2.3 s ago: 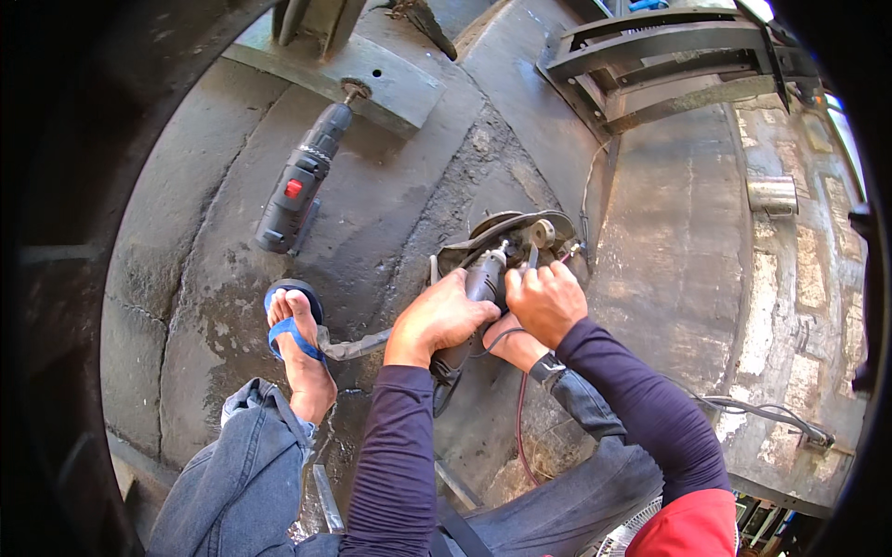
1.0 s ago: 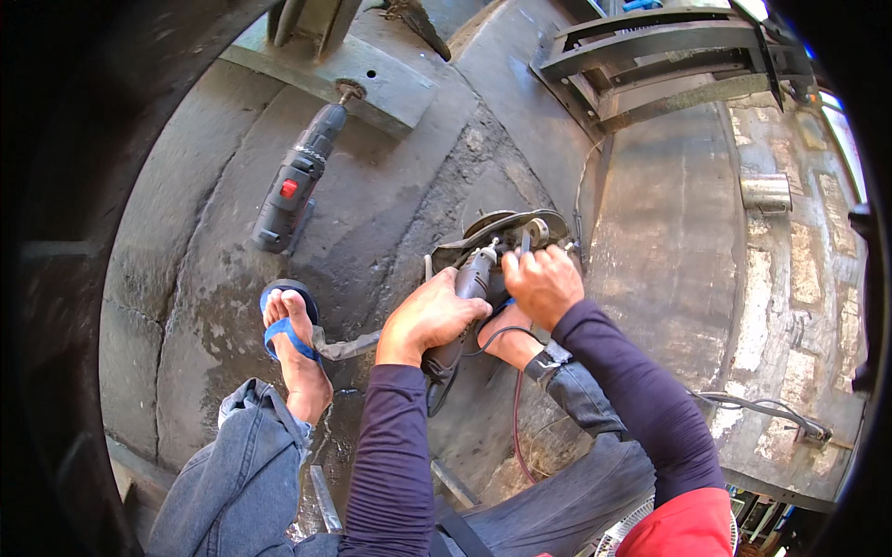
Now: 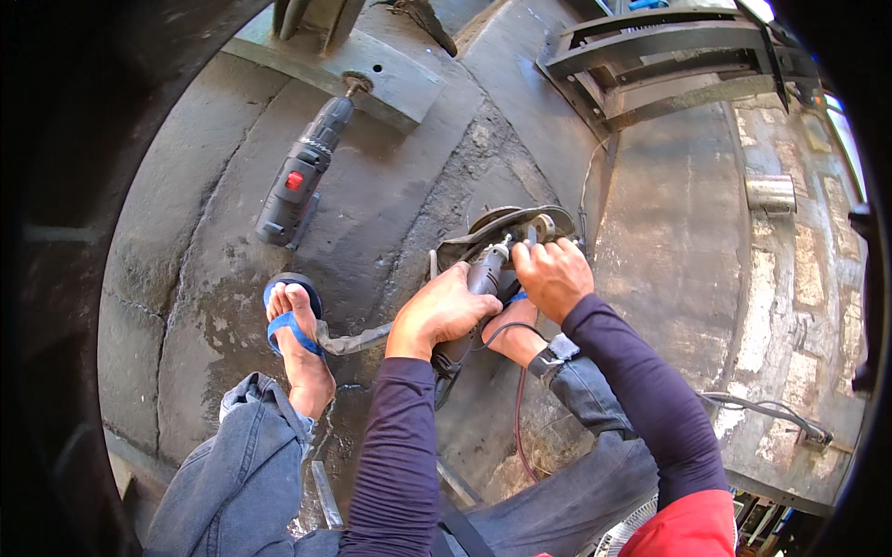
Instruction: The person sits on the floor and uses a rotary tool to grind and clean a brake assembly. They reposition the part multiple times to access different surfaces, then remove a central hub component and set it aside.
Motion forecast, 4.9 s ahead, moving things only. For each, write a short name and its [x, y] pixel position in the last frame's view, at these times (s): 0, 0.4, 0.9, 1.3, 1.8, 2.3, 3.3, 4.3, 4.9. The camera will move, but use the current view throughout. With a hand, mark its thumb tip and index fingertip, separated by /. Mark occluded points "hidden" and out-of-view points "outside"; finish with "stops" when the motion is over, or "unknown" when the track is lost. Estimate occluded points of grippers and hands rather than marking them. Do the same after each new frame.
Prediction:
grey corded rotary tool: [475, 292] [485, 282] [487, 279] [470, 293] [439, 326] [606, 325] [682, 355] [698, 365] [674, 367]
steering knuckle and brake hub assembly with hose: [500, 241] [500, 241] [500, 241] [500, 241] [500, 241] [500, 241] [464, 235] [532, 265] [453, 284]
small flat metal blade tool: [531, 240] [531, 253] [589, 320] [624, 331] hidden hidden hidden hidden hidden
left hand: [496, 309]/[470, 286] [502, 301]/[474, 280] [509, 298]/[477, 276] [494, 310]/[463, 285] [463, 326]/[448, 307] [622, 331]/[605, 309] [400, 323]/[376, 329] [438, 286]/[427, 275] [323, 306]/[329, 291]
right hand: [523, 269]/[527, 266] [533, 281]/[532, 276] [589, 327]/[592, 324] [631, 339]/[629, 333] [540, 422]/[538, 417] [670, 426]/[696, 385] [683, 373]/[672, 339] [694, 381]/[692, 350] [671, 377]/[669, 347]

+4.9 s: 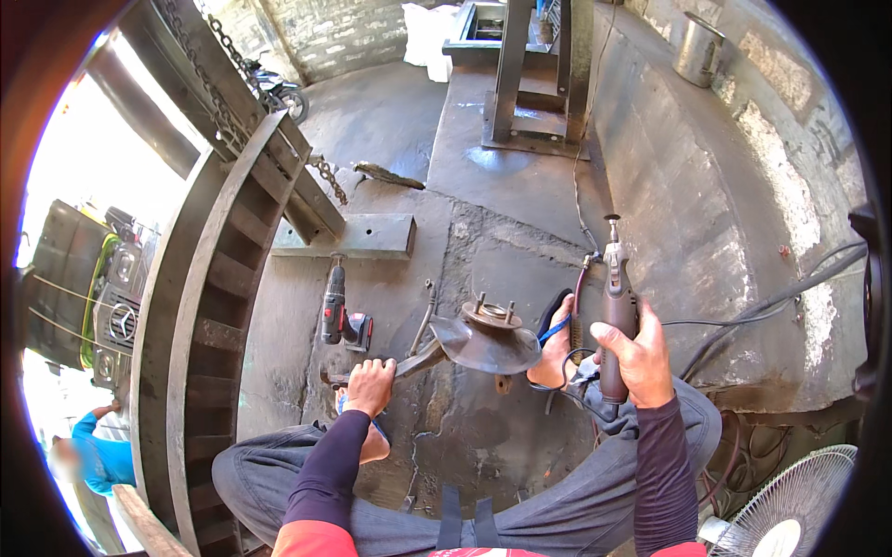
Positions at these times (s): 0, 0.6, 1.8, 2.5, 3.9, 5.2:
grey corded rotary tool: [617, 313] [570, 352] [482, 425] [487, 423] [465, 406] [462, 407]
steering knuckle and brake hub assembly with hose: [477, 341] [474, 372] [464, 376] stops
left hand: [385, 378]/[387, 368] [379, 388]/[383, 375] [373, 324]/[367, 296] [307, 370]/[300, 335] [300, 372]/[288, 339] [297, 375]/[285, 342]
right hand: [600, 325]/[609, 298] [552, 378]/[576, 339] [492, 446]/[478, 408] [500, 440]/[480, 410] [468, 412]/[454, 404] [475, 413]/[449, 401]

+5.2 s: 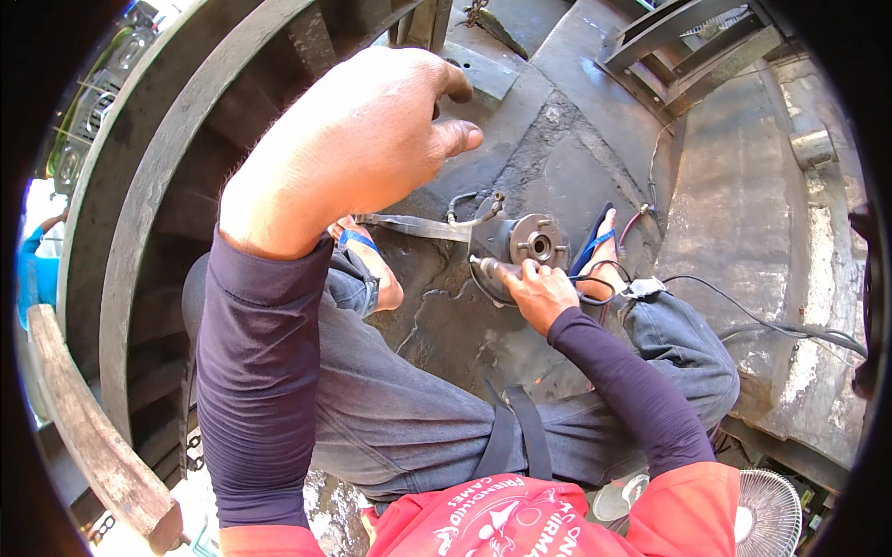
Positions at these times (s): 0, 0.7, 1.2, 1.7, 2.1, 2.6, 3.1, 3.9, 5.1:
grey corded rotary tool: [511, 277] [503, 289] [513, 277] [509, 312] [499, 318] [490, 304] [493, 301] [491, 298] [491, 264]
left hand: [464, 133]/[456, 88] [461, 140]/[455, 95] [479, 173]/[467, 137] [504, 294]/[487, 301] [500, 290]/[499, 300] [495, 277]/[494, 286] [497, 272]/[496, 281] [492, 264]/[494, 268] [462, 196]/[452, 191]
right hand: [523, 289]/[500, 265] [516, 297]/[493, 276] [520, 281]/[506, 269] [498, 327]/[519, 305] [490, 310]/[500, 299] [487, 297]/[490, 287] [488, 288]/[490, 280] [486, 284]/[503, 267] [483, 275]/[503, 248]

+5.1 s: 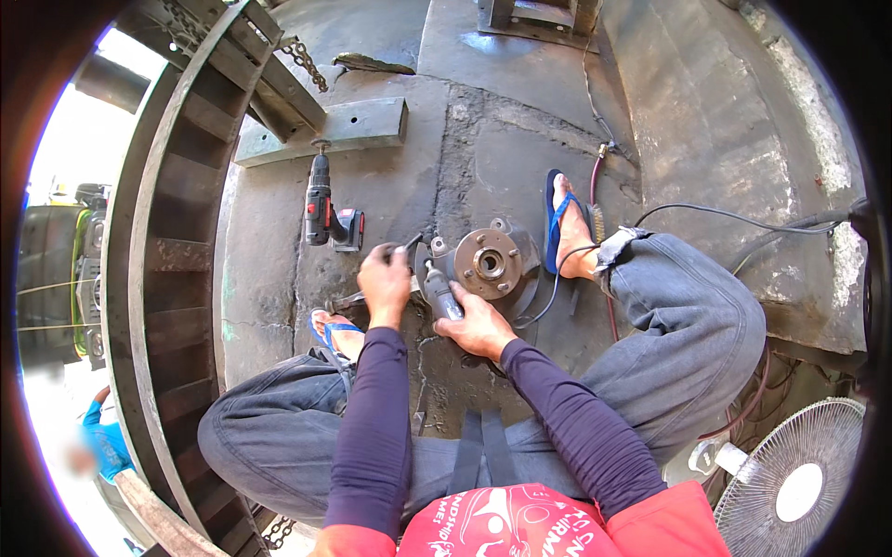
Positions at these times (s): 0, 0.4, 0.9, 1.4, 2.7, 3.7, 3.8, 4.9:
grey corded rotary tool: [447, 304] [448, 286] [446, 279] [455, 268] [461, 287] [476, 313] [476, 309] [485, 333]
left hand: [397, 253]/[390, 250] [375, 316]/[372, 318] [387, 290]/[389, 286] [421, 294]/[420, 293] [449, 319]/[447, 316] [469, 315]/[465, 322] [468, 317]/[465, 323] [439, 303]/[435, 308]
right hand: [438, 322]/[458, 280] [445, 311]/[458, 267] [451, 300]/[455, 255] [455, 293]/[456, 245] [481, 309]/[457, 263] [487, 342]/[477, 287] [487, 341]/[478, 286] [493, 368]/[483, 312]

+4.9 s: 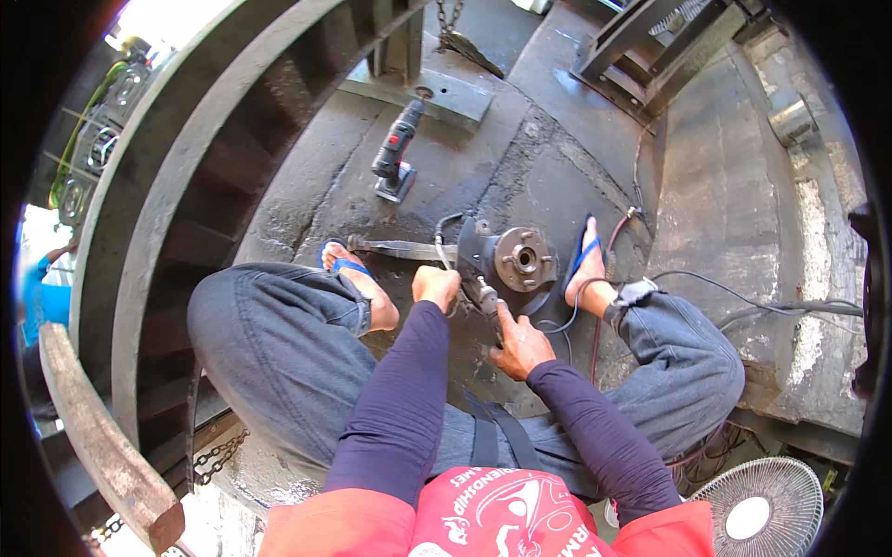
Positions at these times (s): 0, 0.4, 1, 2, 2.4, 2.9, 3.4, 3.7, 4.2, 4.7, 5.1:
grey corded rotary tool: [499, 319] [495, 320] [489, 308] [513, 286] [517, 299] [506, 306] [513, 302] [512, 302] [522, 315] stops
left hand: [455, 281]/[447, 285] [465, 298]/[459, 302] [432, 303]/[437, 308] [462, 311]/[448, 311] [465, 307]/[452, 306] [444, 306]/[437, 306] [443, 307]/[435, 306] [445, 307]/[435, 306] [451, 304]/[441, 304] stops
right hand: [496, 353]/[503, 301] [496, 354]/[495, 304] [506, 334]/[490, 296] [531, 295]/[499, 276] [536, 317]/[510, 290] [522, 325]/[499, 297] [529, 314]/[496, 296] [529, 306]/[497, 294] [534, 331]/[509, 300] [533, 323]/[509, 304] [538, 334]/[510, 299]

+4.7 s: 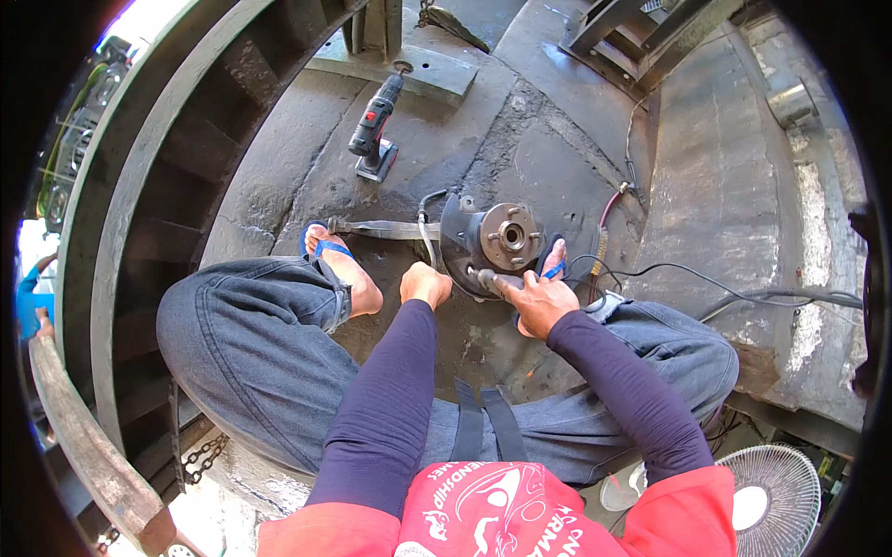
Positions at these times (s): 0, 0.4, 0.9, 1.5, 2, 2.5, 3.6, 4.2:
grey corded rotary tool: [510, 287] [512, 289] [501, 285] [493, 299] [520, 302] [548, 287] [557, 262] [561, 247]
steering knuckle and brake hub assembly with hose: [492, 241] [493, 241] [491, 239] [472, 235] [482, 238] [492, 240] stops
left hand: [439, 281]/[428, 281] [439, 281]/[430, 280] [439, 283]/[428, 283] [429, 277]/[422, 283] [442, 273]/[433, 272] [489, 268]/[489, 279] [516, 270]/[510, 277] [556, 263]/[556, 220]
right hand: [522, 303]/[496, 283] [527, 314]/[498, 278] [511, 307]/[489, 273] [494, 304]/[489, 293] [523, 321]/[506, 285] [559, 318]/[553, 276] [569, 284]/[558, 246] [579, 260]/[583, 250]

